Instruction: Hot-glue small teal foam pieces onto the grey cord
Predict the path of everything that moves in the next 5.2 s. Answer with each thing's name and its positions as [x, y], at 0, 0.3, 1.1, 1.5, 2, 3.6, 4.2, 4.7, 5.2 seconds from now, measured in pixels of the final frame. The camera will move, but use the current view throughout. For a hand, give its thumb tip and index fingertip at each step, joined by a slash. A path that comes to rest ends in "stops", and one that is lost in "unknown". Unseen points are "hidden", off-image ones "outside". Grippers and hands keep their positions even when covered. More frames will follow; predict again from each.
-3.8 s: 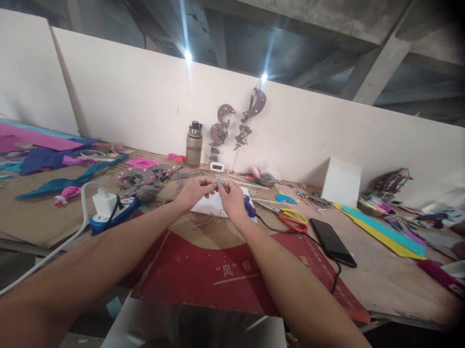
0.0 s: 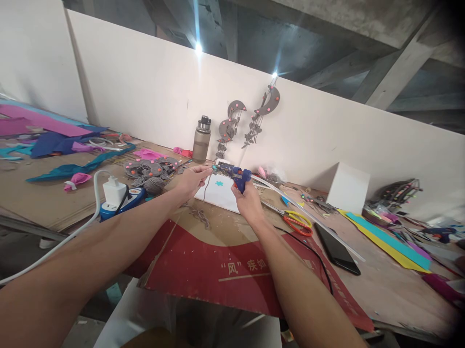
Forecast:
blue hot glue gun: [238, 175] [238, 175] [237, 177] [238, 176] [237, 176] [253, 178] [235, 192] [235, 192] hidden
grey and teal foam flower on grey cord: [214, 169] [215, 170] [216, 171] [216, 171] [216, 171] [215, 171] [222, 178] [224, 180] [228, 185]
left hand: [215, 170]/[213, 172] [215, 170]/[213, 172] [215, 171]/[213, 172] [215, 171]/[214, 172] [215, 171]/[214, 172] [215, 173]/[214, 174] [222, 179]/[220, 180] [221, 181]/[220, 180] [225, 185]/[225, 185]
right hand: [235, 187]/[235, 180] [234, 188]/[235, 180] [234, 188]/[235, 179] [234, 187]/[236, 179] [234, 188]/[235, 178] [246, 186]/[245, 184] [239, 187]/[240, 188] [224, 188]/[231, 185] [233, 184]/[234, 186]

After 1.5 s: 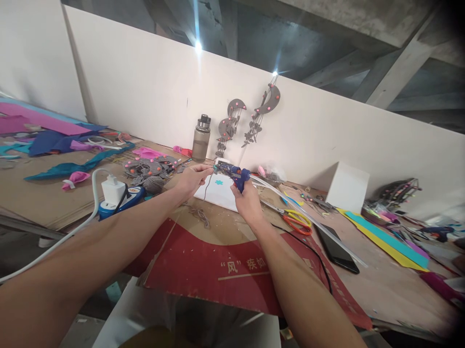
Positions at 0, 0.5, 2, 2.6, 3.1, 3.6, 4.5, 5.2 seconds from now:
blue hot glue gun: [238, 175] [236, 175] [253, 177] [235, 191] [235, 191] hidden hidden hidden
grey and teal foam flower on grey cord: [216, 170] [215, 170] [215, 170] [222, 177] [224, 179] [228, 184] [230, 187] [227, 188]
left hand: [215, 170]/[213, 171] [215, 170]/[213, 171] [215, 172]/[213, 173] [222, 177]/[220, 179] [221, 180]/[219, 179] [225, 184]/[224, 184] [229, 189]/[227, 190] [225, 189]/[225, 190]
right hand: [234, 186]/[235, 178] [233, 187]/[235, 177] [245, 185]/[244, 183] [238, 186]/[240, 187] [223, 187]/[231, 184] [233, 183]/[233, 185] stops

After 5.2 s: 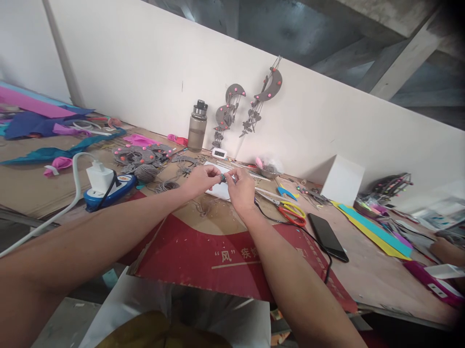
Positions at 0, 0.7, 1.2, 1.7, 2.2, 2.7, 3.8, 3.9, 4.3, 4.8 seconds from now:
left hand: [221, 179]/[221, 181] [219, 179]/[218, 179] [221, 178]/[223, 181] [210, 172]/[207, 177] [218, 171]/[220, 177] [218, 175]/[217, 179] [224, 178]/[220, 185] [224, 181]/[221, 186] [221, 185]/[222, 185] [220, 183]/[219, 184]
right hand: [228, 174]/[227, 177] [225, 175]/[223, 176] [229, 178]/[226, 180] [228, 178]/[226, 181] [228, 179]/[227, 182] [227, 180]/[226, 183] stops

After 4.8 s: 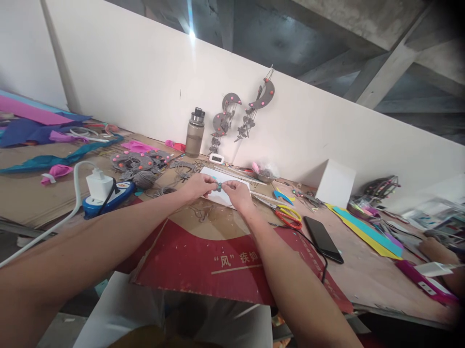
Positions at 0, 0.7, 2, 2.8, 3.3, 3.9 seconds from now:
blue hot glue gun: hidden [250, 195] [249, 175] [233, 169] [232, 169] [228, 172]
grey and teal foam flower on grey cord: [219, 187] [217, 180] [213, 177] [209, 175] [210, 177] [207, 173]
left hand: [218, 188]/[217, 189] [214, 181]/[214, 182] [212, 177]/[210, 179] [209, 175]/[206, 178] [208, 177]/[207, 180] [207, 174]/[204, 176]
right hand: [222, 185]/[221, 188] [222, 184]/[224, 181] [245, 186]/[247, 185] [227, 180]/[228, 174] [227, 182]/[230, 171] [227, 184]/[230, 171]

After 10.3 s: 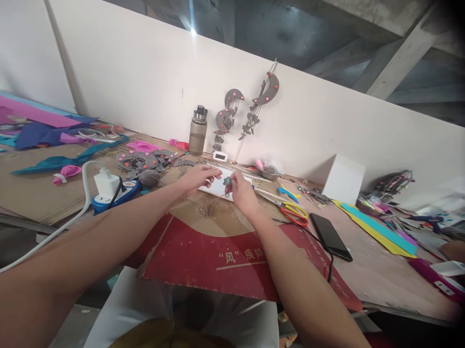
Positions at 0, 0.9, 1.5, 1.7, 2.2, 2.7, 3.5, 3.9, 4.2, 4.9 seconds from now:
grey and teal foam flower on grey cord: [227, 182] [222, 178] [217, 171] [218, 170] [218, 171] [222, 175] stops
left hand: [222, 175]/[223, 176] [222, 177]/[219, 178] [217, 169]/[212, 170] [220, 171]/[216, 167] [221, 175]/[215, 172] [227, 180]/[225, 171] [229, 181]/[226, 181] [230, 182]/[228, 183] [230, 182]/[228, 182] [226, 181]/[223, 182]
right hand: [233, 181]/[229, 182] [221, 180]/[225, 175] [226, 185]/[225, 185] [227, 180]/[228, 173] [225, 182]/[225, 184] [232, 177]/[229, 184] [230, 175]/[229, 186] [230, 174]/[230, 187] [229, 174]/[230, 188] [228, 179]/[226, 181]

